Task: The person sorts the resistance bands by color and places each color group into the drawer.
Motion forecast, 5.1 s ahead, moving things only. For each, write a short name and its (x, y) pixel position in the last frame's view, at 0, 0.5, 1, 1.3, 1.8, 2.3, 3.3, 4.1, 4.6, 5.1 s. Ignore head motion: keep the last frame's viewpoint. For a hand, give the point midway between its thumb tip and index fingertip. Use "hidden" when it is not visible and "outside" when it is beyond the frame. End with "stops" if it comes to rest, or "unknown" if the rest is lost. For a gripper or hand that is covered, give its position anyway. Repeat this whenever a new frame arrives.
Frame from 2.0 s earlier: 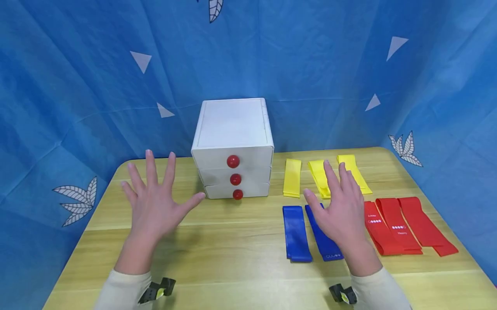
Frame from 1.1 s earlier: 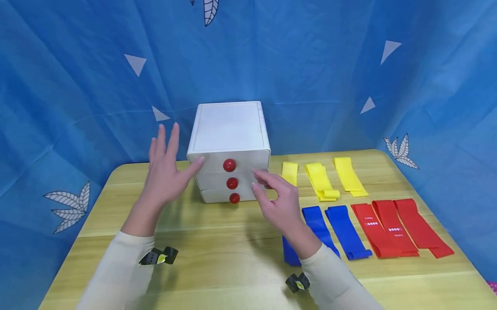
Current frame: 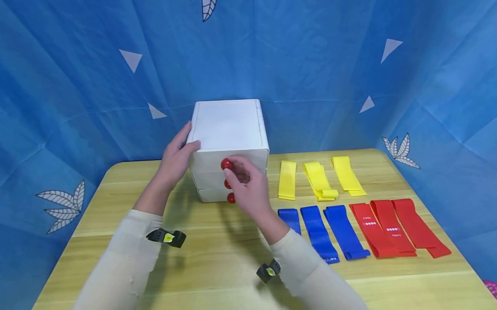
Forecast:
white drawer with red knob: (228, 160) (227, 160) (227, 162) (227, 164) (227, 167) (225, 170) (226, 178) (227, 184) stops
right hand: (228, 165) (228, 165) (228, 167) (228, 170) (228, 177) (227, 184) (230, 201) (231, 215) (241, 218) (270, 220)

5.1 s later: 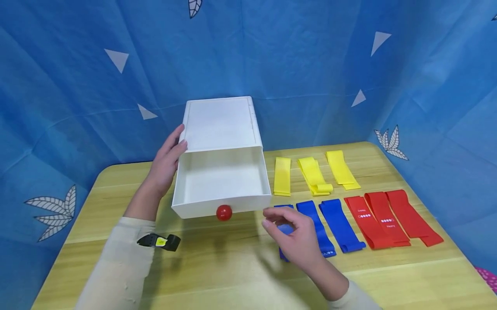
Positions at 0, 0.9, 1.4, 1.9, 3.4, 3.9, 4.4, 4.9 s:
blue resistance band: (287, 230) (287, 230) (290, 233) (290, 234) (282, 216) (288, 200) (281, 174) (264, 147)
right hand: (265, 217) (285, 203) (285, 206) (285, 210) (294, 199) (303, 177) (305, 147) (285, 123)

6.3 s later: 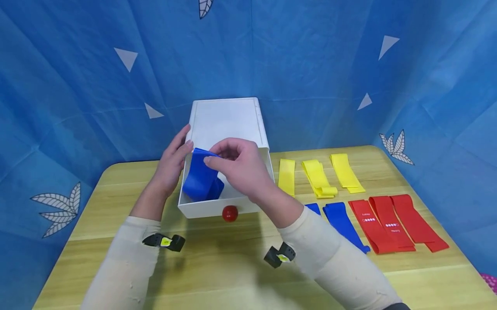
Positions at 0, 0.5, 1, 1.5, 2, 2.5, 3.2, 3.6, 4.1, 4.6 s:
blue resistance band: (201, 177) (219, 176) (230, 179) (237, 179) stops
right hand: (210, 155) (228, 153) (242, 154) (252, 156) (257, 157) (269, 154) (298, 174) (304, 186) (307, 194) (308, 200)

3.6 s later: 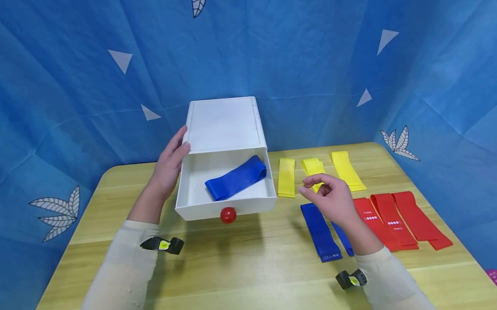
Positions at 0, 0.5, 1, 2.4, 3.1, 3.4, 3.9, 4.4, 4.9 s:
blue resistance band: (320, 232) (320, 232) (320, 232) (321, 233) (319, 233) (314, 223) (309, 208) (307, 183) (301, 154)
right hand: (303, 186) (307, 194) (309, 199) (311, 207) (314, 206) (317, 201) (317, 191) (319, 165) (316, 133)

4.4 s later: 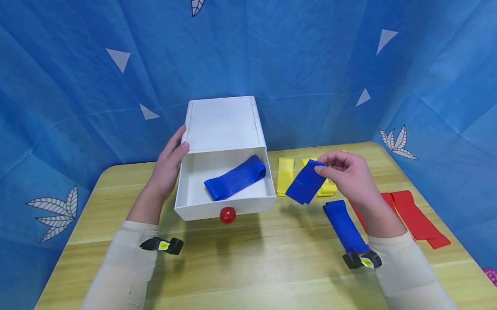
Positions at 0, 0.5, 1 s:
blue resistance band: (307, 183) (301, 154) (288, 136)
right hand: (318, 165) (315, 133) (302, 114)

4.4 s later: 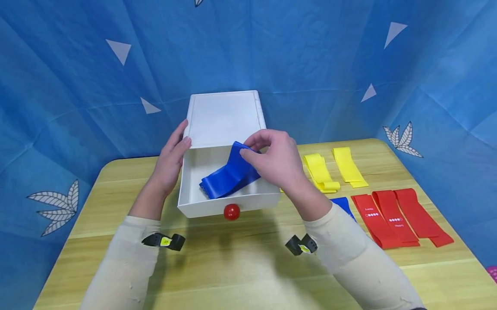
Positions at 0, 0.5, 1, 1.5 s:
right hand: (245, 149) (252, 148) (258, 148) (274, 144)

